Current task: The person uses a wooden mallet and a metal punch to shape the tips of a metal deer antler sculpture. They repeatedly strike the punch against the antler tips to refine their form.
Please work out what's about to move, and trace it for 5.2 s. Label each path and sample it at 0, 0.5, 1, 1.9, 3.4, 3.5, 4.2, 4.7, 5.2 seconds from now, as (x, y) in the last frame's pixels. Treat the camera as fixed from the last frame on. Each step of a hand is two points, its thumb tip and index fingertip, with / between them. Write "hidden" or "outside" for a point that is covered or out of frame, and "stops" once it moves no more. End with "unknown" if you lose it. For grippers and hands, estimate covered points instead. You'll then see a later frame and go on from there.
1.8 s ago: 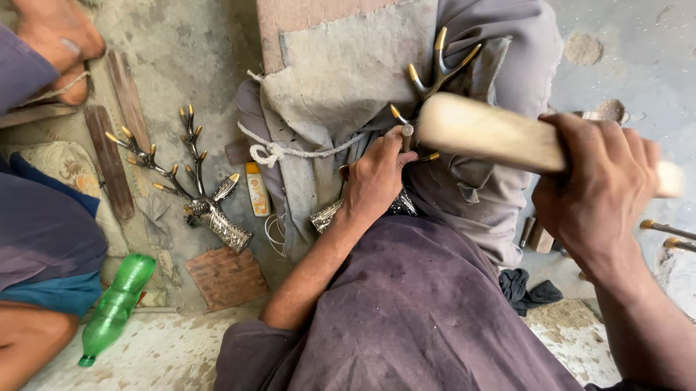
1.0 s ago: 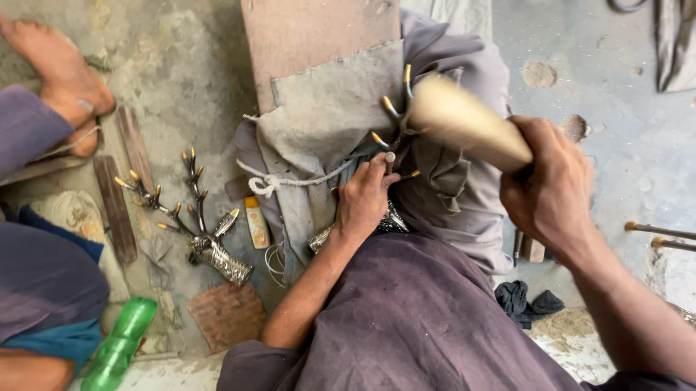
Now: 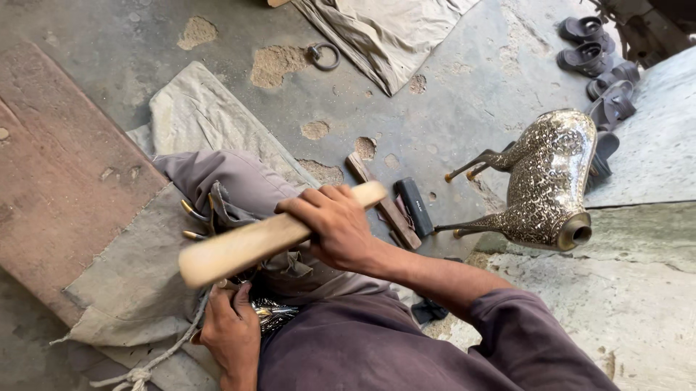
wooden mallet: (281, 232) (281, 232) (317, 228) (263, 187) (100, 211) (91, 214) (157, 186) (122, 208) (116, 137)
metal punch: (223, 288) (235, 287) (247, 286) (161, 272) (159, 276) (157, 276) (172, 263) (145, 275) (133, 232)
left hand: (246, 285)/(228, 286) (243, 289)/(228, 280) (238, 296)/(237, 277) (171, 259)/(157, 274) (175, 263)/(156, 278) (175, 264)/(155, 277) (187, 258)/(169, 271) (160, 262)/(147, 270) (151, 226)/(122, 229)
right hand: (299, 240)/(286, 205) (309, 243)/(288, 211) (321, 242)/(299, 223) (277, 217)/(263, 179) (94, 205)/(82, 203) (88, 208)/(66, 212) (159, 172)/(134, 167) (143, 183)/(108, 187) (141, 138)/(95, 133)

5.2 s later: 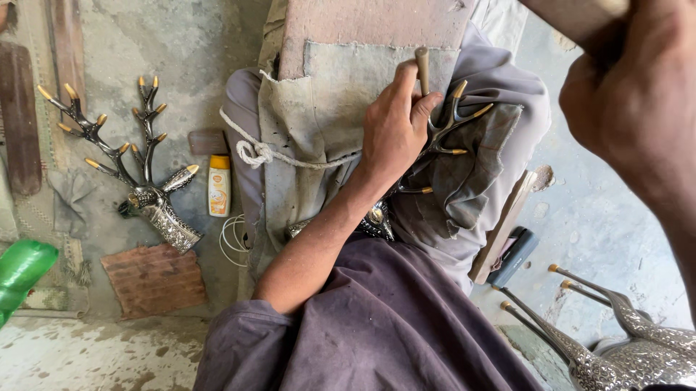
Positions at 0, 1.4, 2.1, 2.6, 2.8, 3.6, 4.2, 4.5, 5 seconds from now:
wooden mallet: (598, 22) (530, 7) (596, 64) (599, 111) (593, 99) (662, 149) (695, 171) (605, 184) (644, 170)
metal punch: (424, 81) (413, 96) (452, 91) (465, 112) (455, 110) (512, 94) (516, 110) (515, 125) (508, 113)
left hand: (441, 94)/(423, 70) (435, 105)/(413, 98) (462, 114)/(453, 87) (458, 121)/(472, 96) (461, 126)/(458, 94) (507, 119)/(532, 74) (502, 127)/(537, 95) (494, 131)/(528, 114) (488, 124)/(525, 99)
right hand: (605, 46)/(601, 0) (578, 30)/(563, 17) (640, 86)/(638, 50) (631, 124)/(637, 92) (638, 105)/(654, 75) (637, 186)/(674, 162) (634, 190)/(666, 181) (603, 192)/(625, 189) (624, 200)/(632, 189)

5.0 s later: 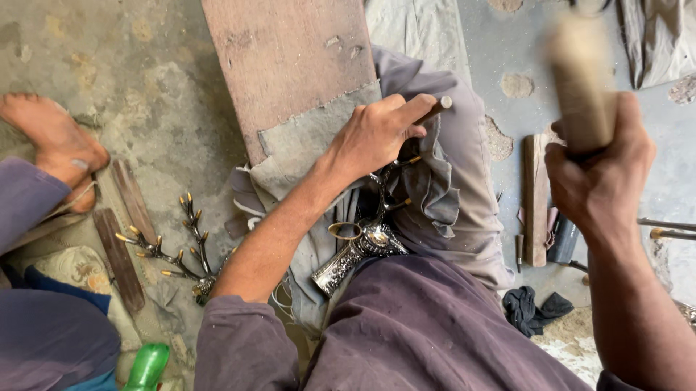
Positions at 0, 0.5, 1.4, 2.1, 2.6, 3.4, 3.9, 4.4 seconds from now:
wooden mallet: (585, 103) (576, 93) (520, 132) (510, 47) (445, 13) (441, 18) outside (453, 41)
metal punch: (434, 110) (424, 112) (416, 126) (352, 88) (372, 85) (371, 90) (378, 93) (374, 105)
left hand: (425, 125)/(437, 94) (420, 128)/(426, 97) (412, 135)/(420, 112) (369, 95)/(352, 81) (388, 89)/(368, 71) (389, 96)/(370, 84) (394, 106)/(377, 84) (394, 113)/(376, 94)
right hand: (585, 139)/(583, 127) (555, 134)/(566, 108) (543, 132)/(544, 130) (554, 83)/(543, 44) (506, 6)/outside (494, 7)/outside (507, 12)/outside (500, 36)/(473, 14)

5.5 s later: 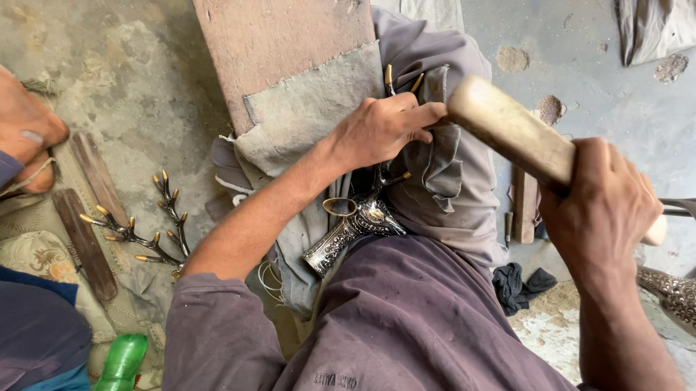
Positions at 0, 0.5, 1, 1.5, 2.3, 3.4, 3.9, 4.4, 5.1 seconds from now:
wooden mallet: (544, 152) (527, 155) (533, 165) (528, 168) (534, 165) (522, 191) (555, 184) (510, 197) (516, 194)
metal punch: (437, 123) (448, 126) (440, 126) (449, 136) (430, 136) (423, 184) (426, 179) (426, 186) (423, 189)
left hand: (434, 134)/(453, 101) (429, 131)/(447, 117) (428, 139)/(444, 117) (422, 132)/(450, 125) (417, 146)/(429, 128) (419, 186)/(437, 170) (415, 188)/(427, 171) (411, 188)/(433, 177) (401, 192)/(423, 180)
right hand: (539, 158)/(582, 154) (519, 165)/(550, 170) (530, 167)/(551, 170) (516, 171)/(542, 172) (529, 172)/(554, 175) (524, 185)/(545, 180) (526, 189)/(541, 184) (520, 199)/(528, 189) (509, 195)/(518, 184)

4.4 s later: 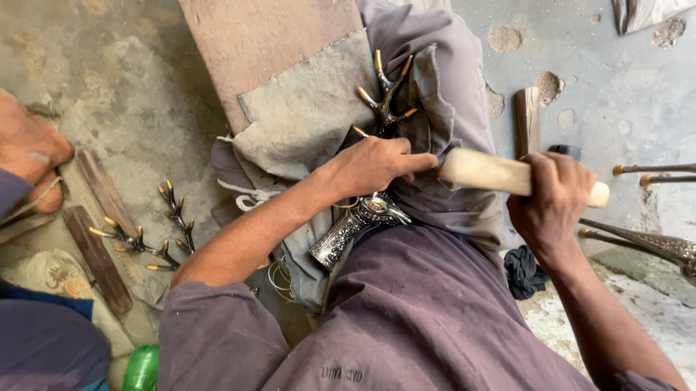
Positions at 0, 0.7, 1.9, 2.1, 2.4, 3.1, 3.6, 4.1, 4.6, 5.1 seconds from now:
wooden mallet: (517, 177) (522, 173) (527, 191) (527, 191) (527, 191) (527, 191) (527, 191) (527, 191) (533, 152) outside
metal punch: (427, 167) (425, 171) (360, 197) (377, 240) (318, 292) (232, 238) (236, 220) (205, 110) (249, 28) (254, 32)
metal deer head with antlers: (375, 198) (375, 198) (396, 195) (411, 202) (383, 233) (326, 155) (303, 171) (301, 157) stops
small dark grey rag: (434, 117) (434, 117) (450, 136) (505, 176) (455, 197) (412, 158) (385, 134) stops
left hand: (413, 171)/(433, 157) (403, 176)/(424, 162) (372, 206)/(366, 200) (385, 244)/(379, 234) (338, 288)/(334, 277) (256, 239)/(247, 230) (256, 218)/(244, 211) (231, 111)/(214, 102) (270, 38)/(244, 16) (275, 37)/(249, 23)
right hand: (526, 173)/(533, 161) (514, 169)/(522, 156) (421, 172)/(412, 181) (439, 204)/(438, 195) (405, 239)/(405, 224) (323, 121)/(325, 117) (308, 162)/(314, 149) (517, 53)/(517, 48) (496, 137)/(523, 133) outside

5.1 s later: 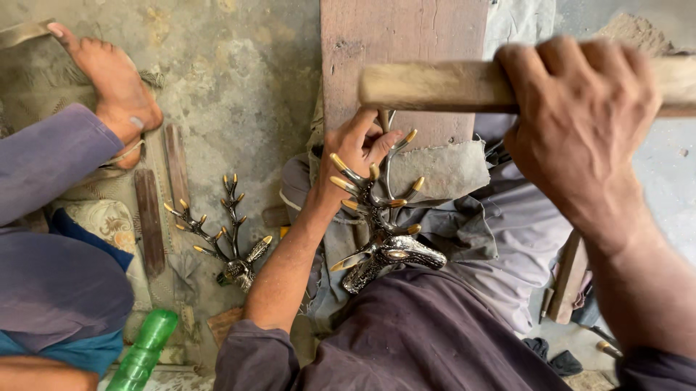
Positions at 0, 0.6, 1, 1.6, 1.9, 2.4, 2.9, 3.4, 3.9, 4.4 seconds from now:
wooden mallet: (517, 87) (524, 112) (522, 66) (532, 123) (527, 124) (494, 99) (511, 105) (531, 141) (533, 117) (506, 112)
metal punch: (384, 122) (406, 119) (389, 125) (407, 131) (386, 130) (383, 132) (387, 131) (406, 136) (371, 142) (383, 147)
left hand: (401, 132)/(382, 113) (412, 144)/(403, 115) (404, 145)/(388, 123) (408, 154)/(405, 121) (399, 148)/(387, 132) (398, 148)/(381, 137) (400, 147)/(386, 129) (406, 159)/(402, 132) (389, 158)/(377, 151) (395, 161)/(380, 155)
right hand: (533, 82)/(526, 63) (541, 109)/(543, 91) (526, 88)/(528, 69) (545, 123)/(538, 97) (532, 122)/(534, 98) (516, 94)/(509, 65) (528, 95)/(523, 70) (535, 133)/(531, 114) (549, 142)/(554, 114) (519, 95)/(510, 77)

